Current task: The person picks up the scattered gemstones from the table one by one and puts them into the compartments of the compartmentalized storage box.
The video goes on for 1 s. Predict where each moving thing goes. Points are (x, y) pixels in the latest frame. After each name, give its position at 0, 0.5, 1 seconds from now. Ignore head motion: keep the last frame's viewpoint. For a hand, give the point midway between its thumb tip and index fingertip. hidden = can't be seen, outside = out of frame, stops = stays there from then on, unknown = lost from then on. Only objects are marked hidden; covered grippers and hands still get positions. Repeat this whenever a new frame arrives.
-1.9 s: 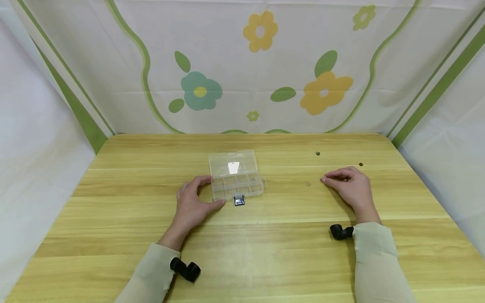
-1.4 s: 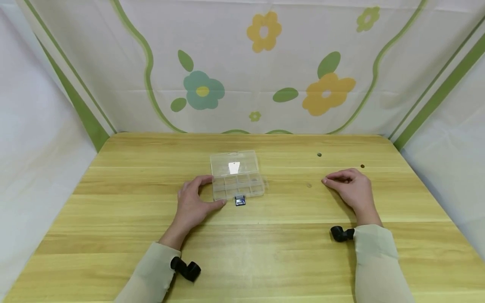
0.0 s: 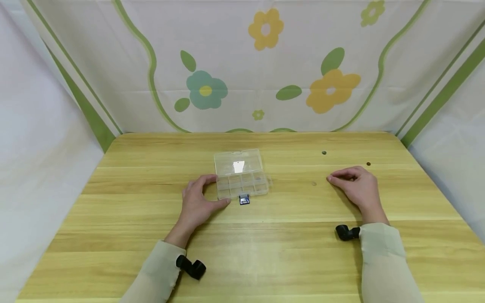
small pale gemstone: (329, 178) (330, 172) (316, 166)
right hand: (333, 177) (334, 170) (319, 165)

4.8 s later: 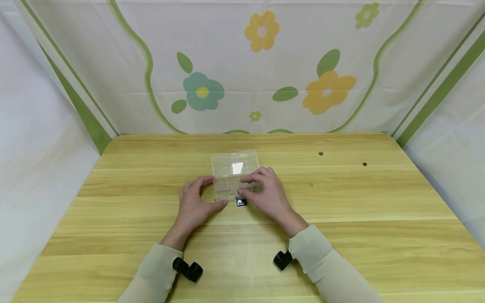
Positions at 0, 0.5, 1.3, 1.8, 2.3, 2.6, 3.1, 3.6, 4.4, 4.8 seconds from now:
small translucent gemstone: (311, 183) (311, 183) (311, 183) (311, 183) (311, 183) (310, 184) (310, 184) (309, 184) (294, 177) (280, 178)
right hand: (239, 187) (254, 184) (296, 172) (311, 178) (312, 184) (312, 183) (313, 183) (312, 183) (296, 178) (282, 179)

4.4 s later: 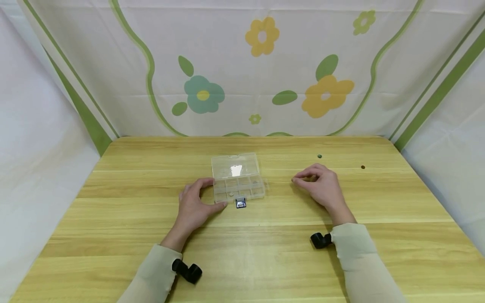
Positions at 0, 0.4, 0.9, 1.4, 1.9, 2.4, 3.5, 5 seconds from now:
small translucent gemstone: (293, 179) (279, 180) (264, 183) (240, 183) (235, 184) (235, 184) (235, 181) hidden
right hand: (295, 180) (281, 181) (265, 183) (240, 184) (235, 185) (234, 185) (237, 183) (292, 162)

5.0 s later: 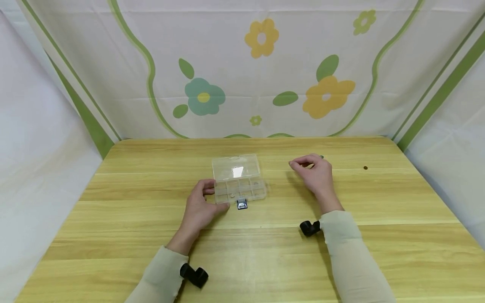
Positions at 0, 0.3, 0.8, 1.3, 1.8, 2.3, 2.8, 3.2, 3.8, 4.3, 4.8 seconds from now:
dark red gemstone: (365, 167) (365, 167) hidden hidden hidden (361, 167) (361, 168) (360, 166) (343, 153) (297, 155) (266, 168)
right hand: (293, 163) (302, 161) (331, 155) (365, 157) (370, 165) (368, 168) (367, 168) (364, 166) (345, 152) (300, 154) (267, 169)

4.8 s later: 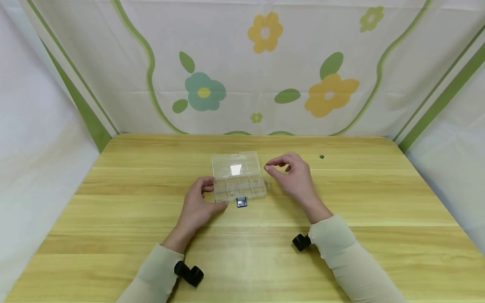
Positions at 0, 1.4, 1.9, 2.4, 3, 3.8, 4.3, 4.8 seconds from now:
dark red gemstone: (266, 167) (225, 193) (225, 196) stops
right hand: (267, 167) (224, 194) (224, 195) (227, 188) (269, 162) (306, 154) (321, 153) (322, 155)

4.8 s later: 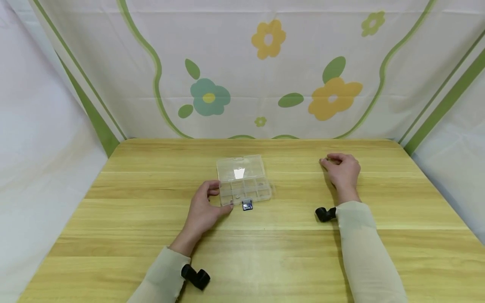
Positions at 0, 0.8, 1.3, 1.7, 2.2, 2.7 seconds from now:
dark green gemstone: hidden (325, 160) (324, 160) (324, 160) (322, 156) (299, 152)
right hand: (326, 157) (327, 160) (327, 160) (327, 160) (325, 155) (302, 152)

